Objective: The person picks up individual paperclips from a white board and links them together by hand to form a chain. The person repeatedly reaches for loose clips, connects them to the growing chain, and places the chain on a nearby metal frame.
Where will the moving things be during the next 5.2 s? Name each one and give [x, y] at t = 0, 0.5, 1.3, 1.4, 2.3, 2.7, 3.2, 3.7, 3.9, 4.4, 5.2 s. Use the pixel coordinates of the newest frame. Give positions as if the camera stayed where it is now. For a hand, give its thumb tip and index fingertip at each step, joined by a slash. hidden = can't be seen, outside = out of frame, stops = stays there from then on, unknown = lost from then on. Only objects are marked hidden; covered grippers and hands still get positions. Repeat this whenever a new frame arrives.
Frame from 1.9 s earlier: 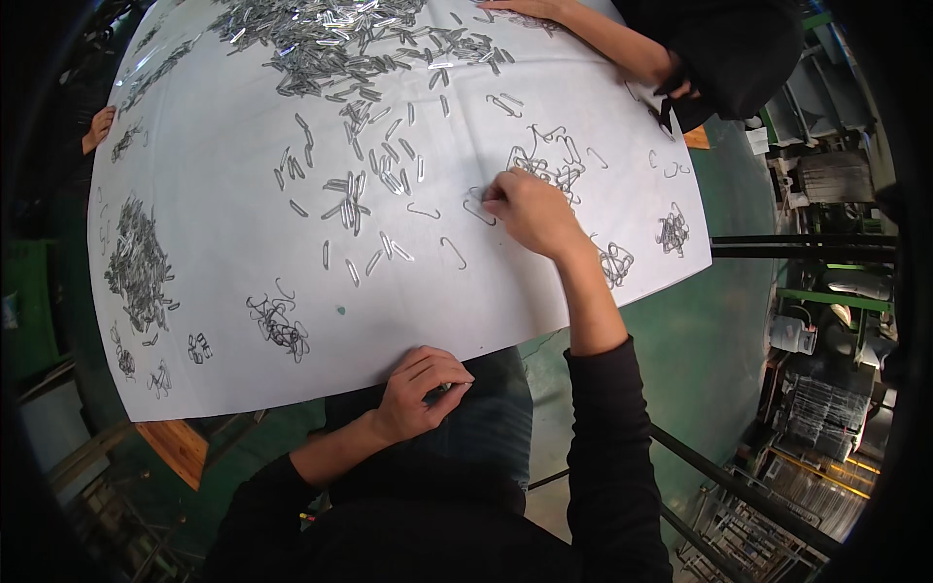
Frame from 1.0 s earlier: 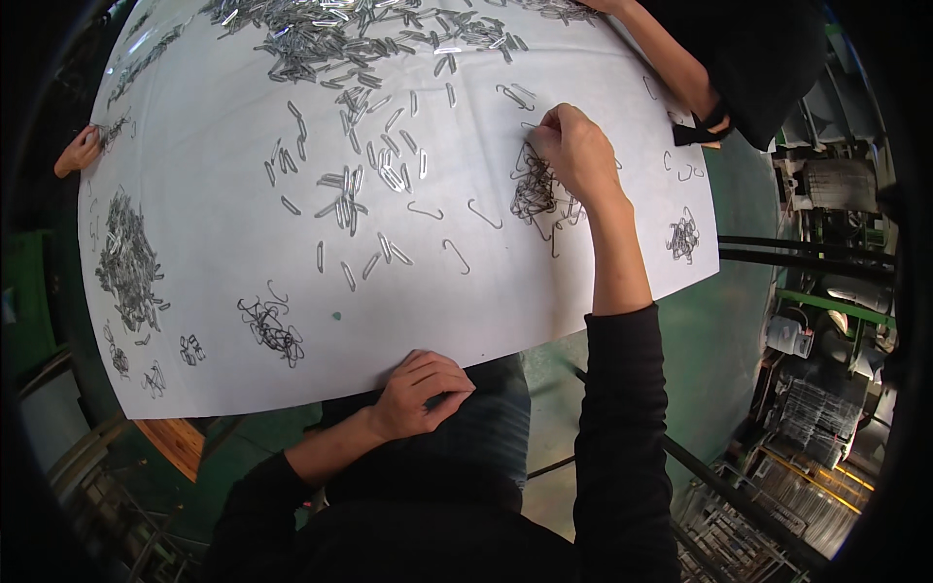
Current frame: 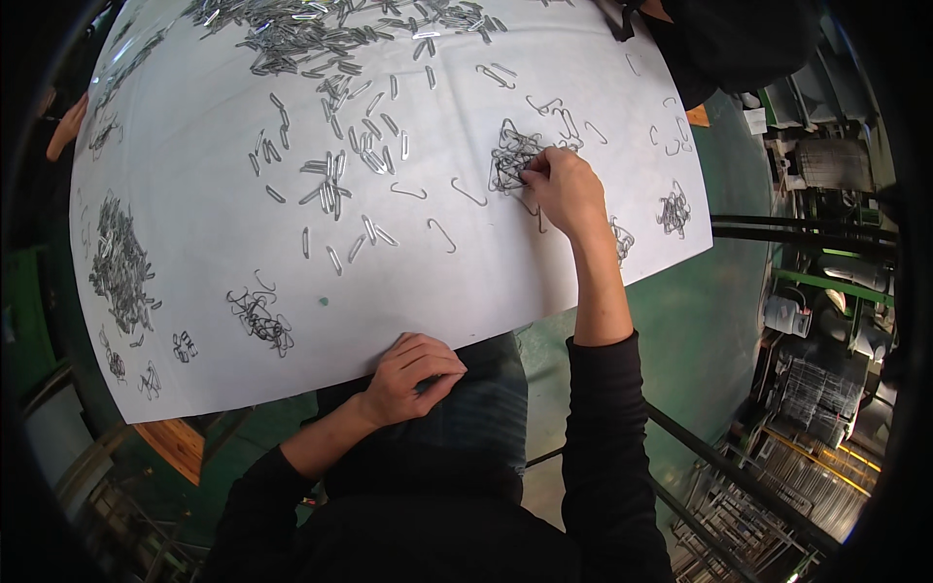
right hand: [530, 171]/[538, 170] [549, 169]/[557, 166] [455, 143]/[455, 136] [448, 138]/[448, 131] [493, 193]/[492, 178] [521, 175]/[517, 158] [531, 202]/[526, 186] [509, 190]/[516, 182] [583, 199]/[587, 201] [490, 208]/[488, 175] [568, 150]/[573, 145]

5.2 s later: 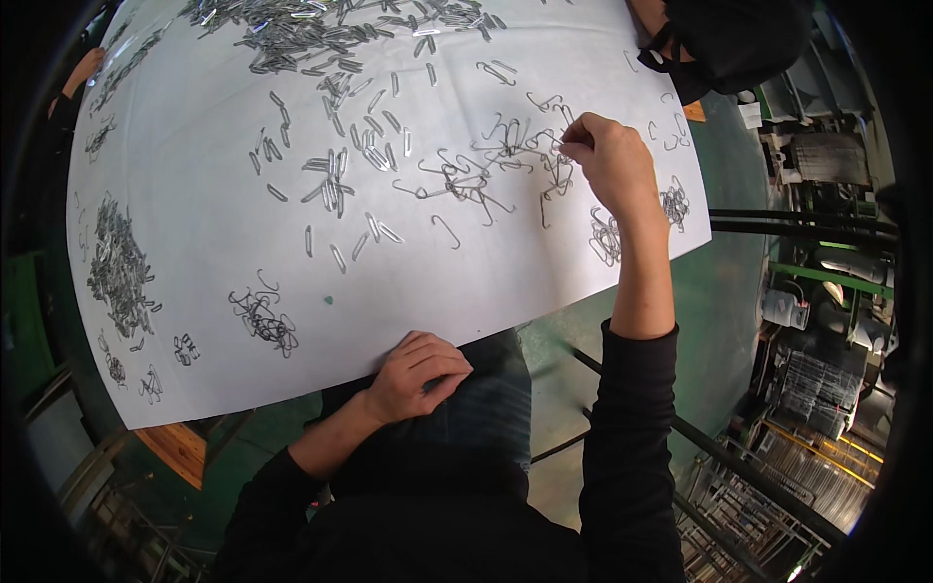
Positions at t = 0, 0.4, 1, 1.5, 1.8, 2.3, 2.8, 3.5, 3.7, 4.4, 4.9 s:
open wire hook: [446, 232] [446, 232] [446, 232] [446, 232] [446, 232] [446, 232] [446, 232] [445, 220] [445, 217] [516, 400] [507, 415]
left hand: [461, 373]/[465, 368] [460, 373]/[464, 370] [459, 375]/[463, 372] [466, 396]/[470, 394] [462, 392]/[467, 390] [469, 391]/[474, 389] [474, 399]/[477, 397] [458, 390]/[459, 386] [462, 398]/[462, 393] [475, 407]/[482, 404] [477, 406]/[480, 394]
right hand: [569, 146]/[574, 141] [629, 223]/[632, 217] [600, 141]/[598, 125] [544, 118]/[552, 119] [628, 161]/[644, 158] [578, 124]/[582, 119] [509, 113]/[512, 111] [410, 205]/[413, 198] [452, 214]/[465, 209] [518, 393]/[510, 390] [499, 411]/[505, 407]

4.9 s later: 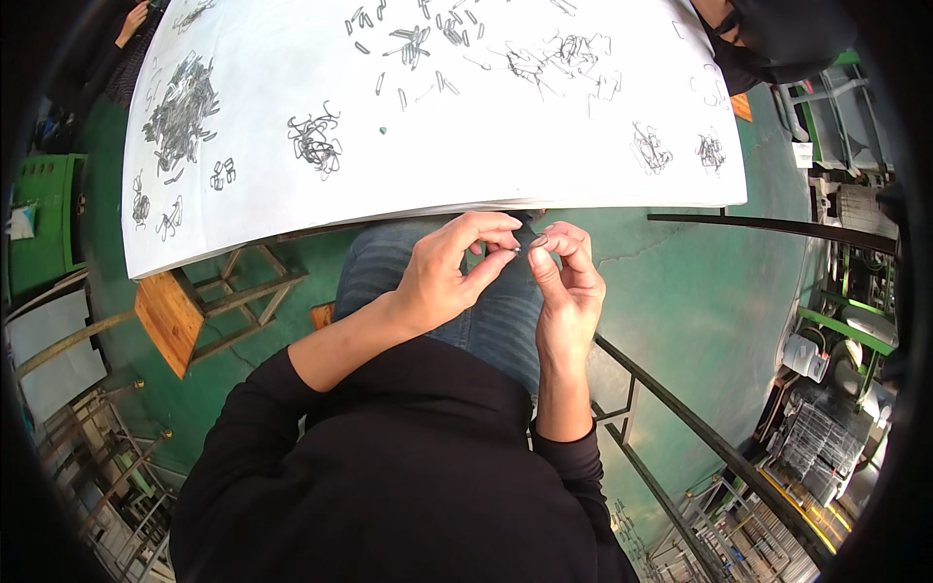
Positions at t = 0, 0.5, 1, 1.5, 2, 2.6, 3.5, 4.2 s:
linked metal clip chain: [506, 251] [508, 253] [498, 244] [511, 241] [505, 230] [488, 234] [498, 239] [504, 228]
flat oval metal clip: [402, 99] [401, 99] [441, 110] [521, 216] hidden hidden hidden hidden
flat oval metal clip: [424, 93] [424, 93] [424, 93] [424, 93] [424, 93] [424, 93] [429, 108] [523, 198]
left hand: [504, 254]/[512, 224] [404, 115]/[395, 108] [436, 127]/[435, 117] [512, 227]/[512, 219] [503, 237]/[510, 228] [493, 241]/[496, 228] [432, 115]/[427, 103] [513, 203]/[515, 200]
right hand: [529, 252]/[536, 248] [530, 263]/[542, 261] [513, 250]/[522, 248] [508, 249]/[519, 246] [565, 148]/[568, 147] [549, 169]/[544, 172] [520, 251]/[531, 247] [505, 234]/[512, 230]

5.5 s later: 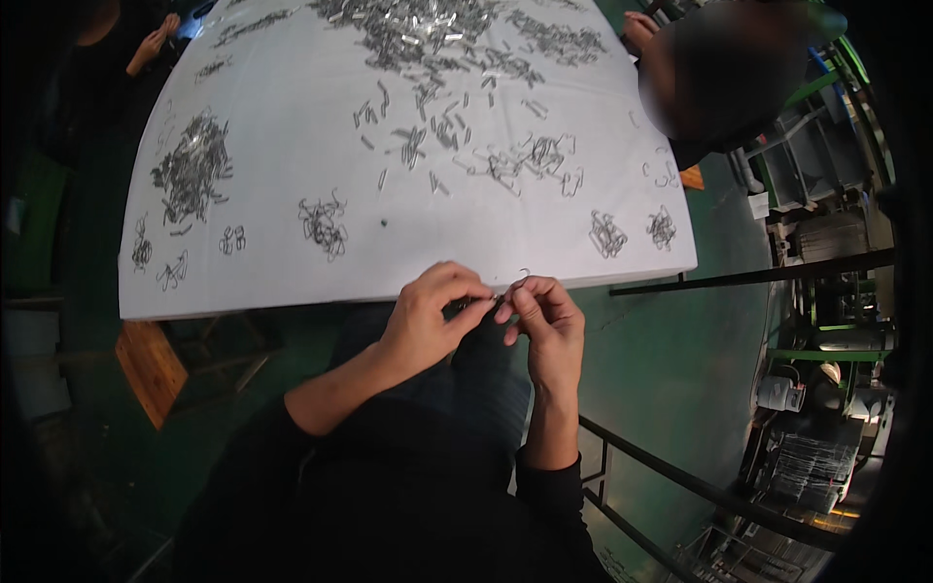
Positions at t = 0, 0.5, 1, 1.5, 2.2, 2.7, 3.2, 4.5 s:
flat oval metal clip: [382, 179] [382, 179] hidden hidden [500, 284] hidden hidden hidden
flat oval metal clip: [442, 187] [442, 187] [442, 187] [442, 187] [442, 187] [442, 187] [442, 187] [483, 227]
left hand: [484, 306]/[485, 295] [489, 311]/[490, 300] [385, 193]/[386, 181] [390, 181]/[394, 170] [482, 295]/[486, 285] [490, 307]/[491, 296] [481, 305]/[485, 290] [478, 231]/[478, 222]
right hand: [517, 294]/[514, 286] [507, 301]/[510, 300] [503, 315]/[506, 314] [484, 314]/[490, 310] [480, 312]/[489, 304] [506, 185]/[514, 185] [527, 282]/[523, 283] [510, 313]/[511, 308]

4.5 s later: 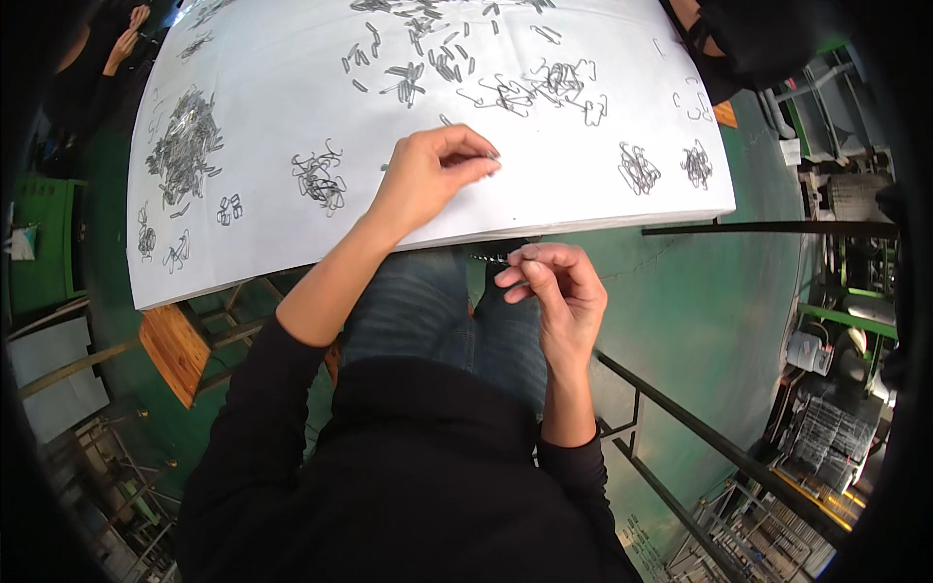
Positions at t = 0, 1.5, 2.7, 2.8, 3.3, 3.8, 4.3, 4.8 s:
linked metal clip chain: [491, 258] [497, 264] [502, 275] [502, 277] [503, 255] [496, 240] [497, 257] [491, 251]
flat oval metal clip: [446, 121] [446, 121] [444, 125] [455, 136] [528, 220] hidden hidden hidden
left hand: [489, 168]/[488, 158] [510, 269]/[517, 257] [447, 135]/[451, 124] [441, 135]/[446, 125] [517, 215]/[519, 210] [513, 247]/[518, 235] [510, 266]/[514, 253] [507, 256]/[512, 245]
right hand: [528, 261]/[530, 255] [579, 123]/[583, 128] [534, 282]/[544, 277] [531, 286]/[541, 279] [521, 259]/[530, 251] [541, 230]/[547, 222] [497, 118]/[503, 114] [555, 152]/[548, 160]

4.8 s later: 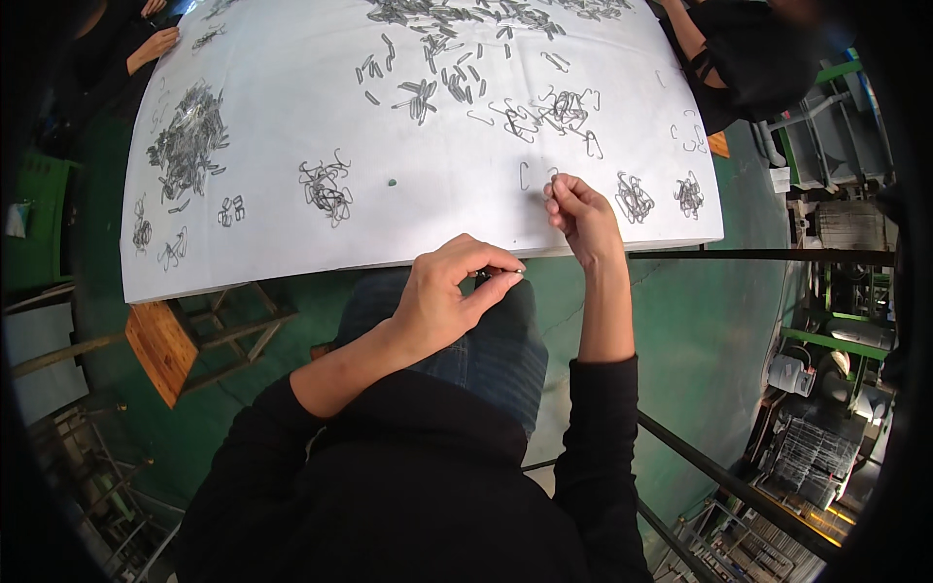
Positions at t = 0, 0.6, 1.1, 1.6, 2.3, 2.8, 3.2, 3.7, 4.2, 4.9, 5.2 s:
linked metal clip chain: [496, 273] [508, 280] [501, 282] [516, 280] [498, 296] [514, 289] [514, 273] [490, 290] [490, 289] [501, 290] [506, 296]
open wire hook: [523, 175] [523, 175] [523, 175] [523, 175] [523, 175] [523, 175] [523, 175] [512, 181] [541, 293] stops
left hand: [511, 278]/[516, 268] [518, 288]/[528, 252] [451, 131]/[441, 92] [432, 132]/[431, 120] [450, 133]/[450, 127] [522, 271]/[527, 260] [512, 283]/[517, 273] [506, 296]/[507, 286] [501, 294]/[507, 269] [445, 157]/[440, 147] [451, 164]/[450, 152]
right hand: [557, 179]/[550, 186] [549, 277]/[551, 274] [554, 293]/[556, 291] [552, 294]/[556, 292] [527, 298]/[526, 299] [519, 292]/[526, 289] [548, 247]/[552, 238] [514, 185]/[512, 189] [542, 293]/[540, 287] [543, 296]/[547, 292] [537, 299]/[542, 297]

